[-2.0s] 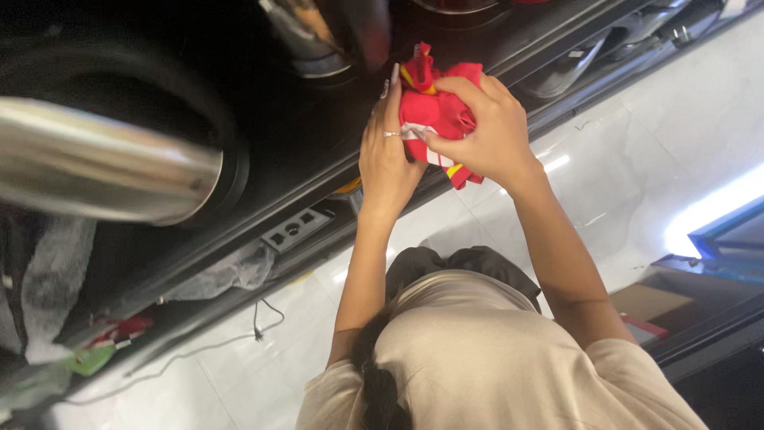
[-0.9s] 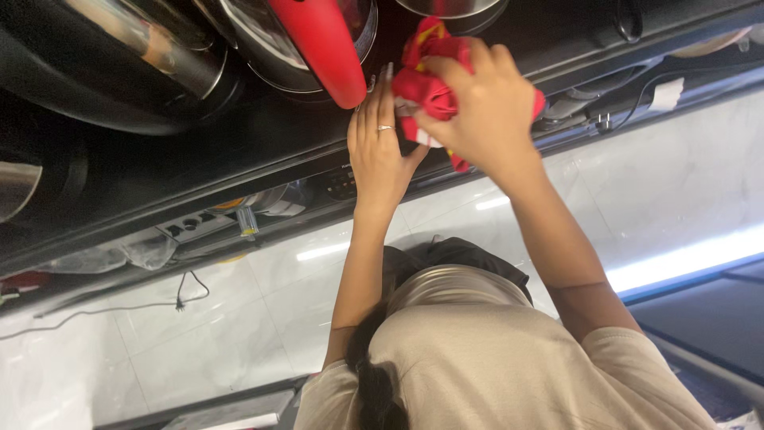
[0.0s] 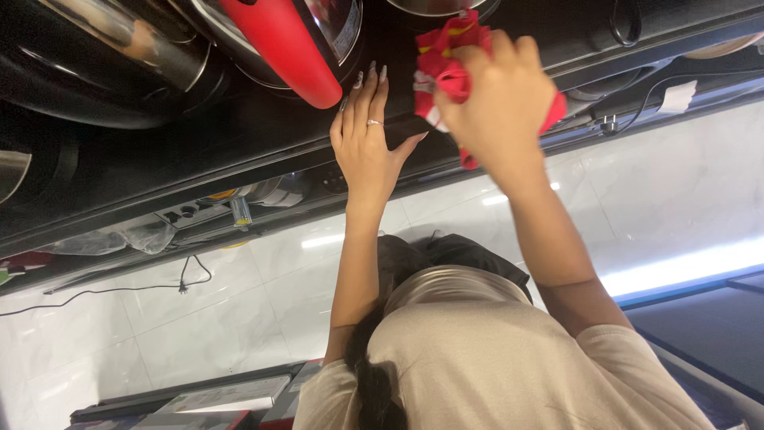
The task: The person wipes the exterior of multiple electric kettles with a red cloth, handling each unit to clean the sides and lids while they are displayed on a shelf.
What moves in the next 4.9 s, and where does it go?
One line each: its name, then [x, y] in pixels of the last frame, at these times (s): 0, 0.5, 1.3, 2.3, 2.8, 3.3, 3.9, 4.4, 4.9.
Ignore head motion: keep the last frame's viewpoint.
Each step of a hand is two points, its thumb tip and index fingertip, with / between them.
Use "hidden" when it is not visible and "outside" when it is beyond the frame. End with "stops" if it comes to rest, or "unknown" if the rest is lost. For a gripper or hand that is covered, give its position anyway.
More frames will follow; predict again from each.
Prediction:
red cloth with yellow and white stripes: [463, 74] [453, 76] [493, 78] [511, 79] [500, 81] [505, 83] [438, 109] [472, 98] [492, 83]
left hand: [422, 135]/[382, 80] [421, 139]/[379, 80] [430, 141]/[377, 85] [432, 129]/[388, 85] [428, 126]/[377, 87] [430, 126]/[376, 87] [411, 155]/[378, 118] [411, 144]/[381, 115] [404, 142]/[383, 113]
right hand: [446, 89]/[457, 55] [440, 91]/[448, 60] [476, 91]/[494, 58] [495, 93]/[514, 61] [481, 90]/[502, 62] [493, 101]/[506, 68] [422, 137]/[430, 104] [447, 116]/[464, 83] [468, 101]/[485, 71]

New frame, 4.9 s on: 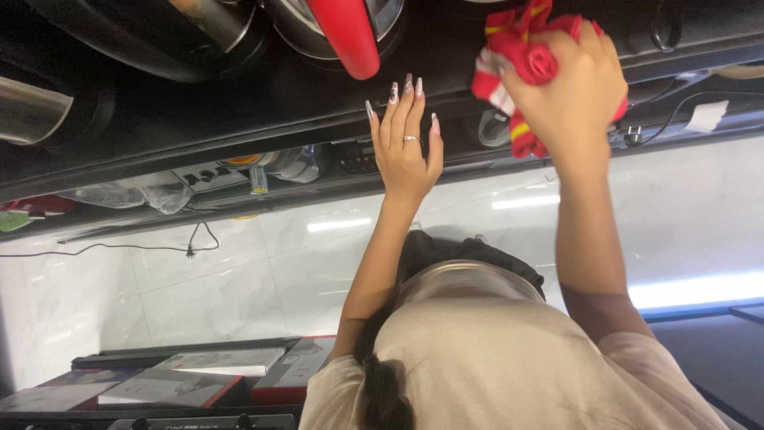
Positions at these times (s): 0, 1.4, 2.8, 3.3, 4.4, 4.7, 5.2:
red cloth with yellow and white stripes: [531, 69] [573, 72] [684, 98] [667, 83] [718, 80] [661, 91] [654, 95]
left hand: [433, 123]/[417, 90] [429, 122]/[409, 95] [565, 114]/[575, 77] [597, 103]/[583, 87] [598, 96]/[579, 78] [597, 96]/[579, 77] [574, 87]/[576, 75]
right hand: [505, 86]/[526, 56] [541, 92]/[569, 57] [670, 106]/[715, 72] [649, 89]/[686, 63] [679, 90]/[716, 60] [632, 114]/[667, 79] [617, 132]/[652, 106]

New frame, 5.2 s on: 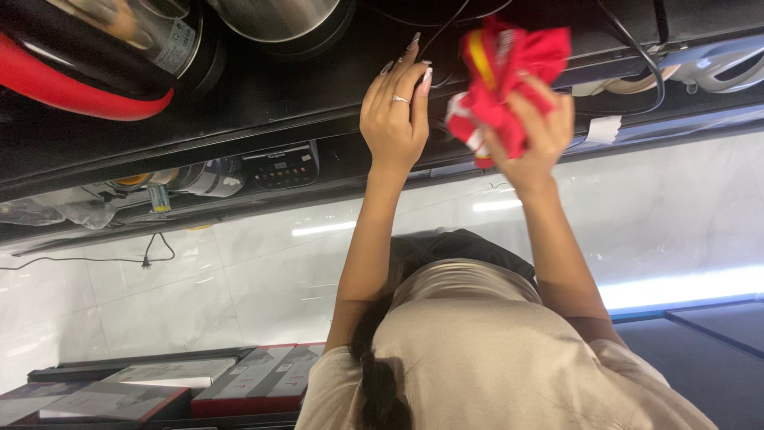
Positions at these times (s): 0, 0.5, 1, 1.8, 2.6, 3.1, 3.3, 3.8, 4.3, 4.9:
red cloth with yellow and white stripes: [506, 86] [534, 74] [509, 77] [370, 99] [389, 88] [397, 81] [381, 93] [373, 95] [388, 96] [419, 86]
left hand: [423, 78]/[423, 65] [419, 75]/[422, 62] [360, 89]/[354, 57] [304, 95]/[300, 68] [313, 95]/[306, 65] [310, 95]/[303, 67] [309, 96]/[303, 67] [308, 96]/[302, 69] [309, 97]/[304, 71] [317, 100]/[313, 72]
right hand: [482, 125]/[503, 97] [498, 110]/[527, 87] [471, 111]/[500, 88] [355, 135]/[368, 109] [371, 119]/[384, 90] [391, 103]/[405, 73] [374, 124]/[382, 88] [367, 124]/[375, 90] [377, 128]/[388, 94] [410, 109]/[419, 79]

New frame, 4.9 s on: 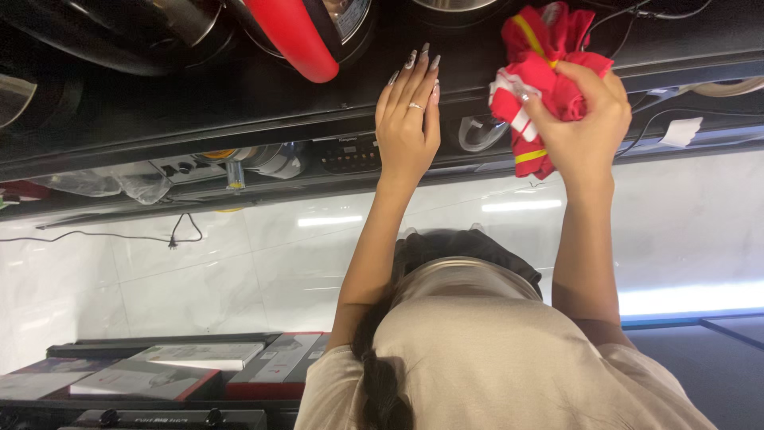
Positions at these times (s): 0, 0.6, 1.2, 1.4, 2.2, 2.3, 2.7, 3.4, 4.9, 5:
red cloth with yellow and white stripes: [544, 81] [535, 85] [554, 71] [514, 41] [489, 53] [492, 55] [480, 57] [495, 52] [491, 55] [500, 55]
left hand: [433, 91]/[435, 63] [433, 92]/[434, 65] [421, 88]/[422, 65] [420, 90]/[421, 67] [420, 94]/[421, 73] [421, 96]/[422, 73] [423, 96]/[419, 77] [431, 94]/[426, 72] stops
right hand: [527, 104]/[547, 74] [522, 108]/[545, 79] [543, 93]/[566, 52] [495, 55]/[530, 20] [458, 101]/[464, 60] [446, 99]/[472, 64] [453, 95]/[474, 72] [464, 102]/[481, 73] [454, 100]/[474, 74] [466, 109]/[480, 80]

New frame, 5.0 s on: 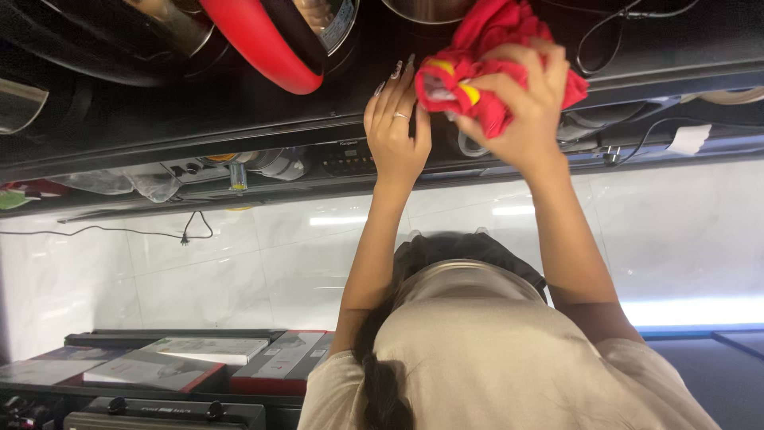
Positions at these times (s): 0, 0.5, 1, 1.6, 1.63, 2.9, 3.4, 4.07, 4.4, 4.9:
red cloth with yellow and white stripes: [492, 66] [505, 69] [499, 71] [490, 87] [495, 91] [553, 163] [577, 147] [673, 117] [708, 88] [712, 83]
glass kettle with black handle: [470, 145] [470, 145] [470, 145] [470, 145] [470, 145] [470, 145] [470, 145] [470, 145] [470, 145] [597, 38]
left hand: [420, 103]/[417, 80] [419, 101]/[420, 80] [423, 98]/[422, 79] [418, 97]/[415, 73] [418, 98]/[415, 74] [453, 170]/[454, 150] [488, 165]/[489, 145] [586, 139]/[591, 113] [635, 92]/[644, 58] [661, 48]/[634, 7]
right hand: [459, 118]/[472, 89] [464, 114]/[483, 90] [460, 105]/[477, 81] [465, 120]/[472, 92] [470, 125]/[481, 98] [538, 189]/[563, 170] [565, 174]/[584, 154] [656, 144]/[686, 124] [691, 116]/[720, 92] [692, 111]/[724, 87]

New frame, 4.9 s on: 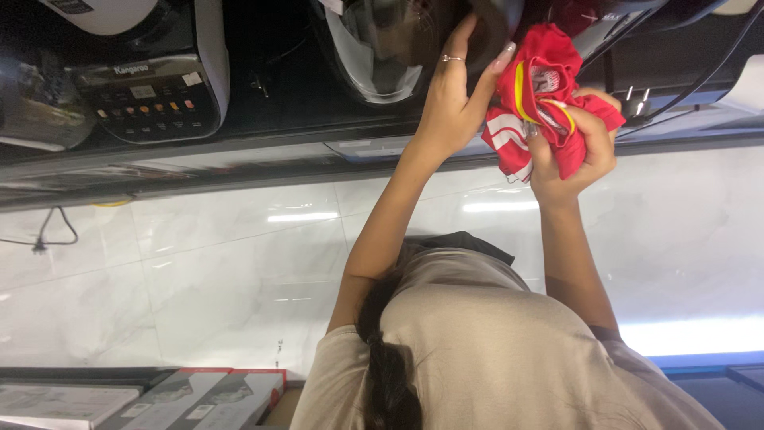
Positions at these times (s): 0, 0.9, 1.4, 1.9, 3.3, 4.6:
red cloth with yellow and white stripes: [546, 105] [405, 94] [406, 83] [409, 90] [499, 117] [376, 112]
glass kettle with black handle: [412, 38] [322, 45] [310, 34] [323, 34] [392, 37] [468, 62]
left hand: [499, 63]/[472, 15] [339, 92]/[324, 75] [335, 92]/[321, 79] [322, 99]/[313, 78] [456, 132]/[428, 67] [339, 117]/[334, 91]
right hand: [532, 133]/[554, 110] [379, 125]/[391, 114] [374, 108]/[396, 96] [379, 129]/[404, 103] [505, 138]/[521, 100] [503, 83]/[524, 70]

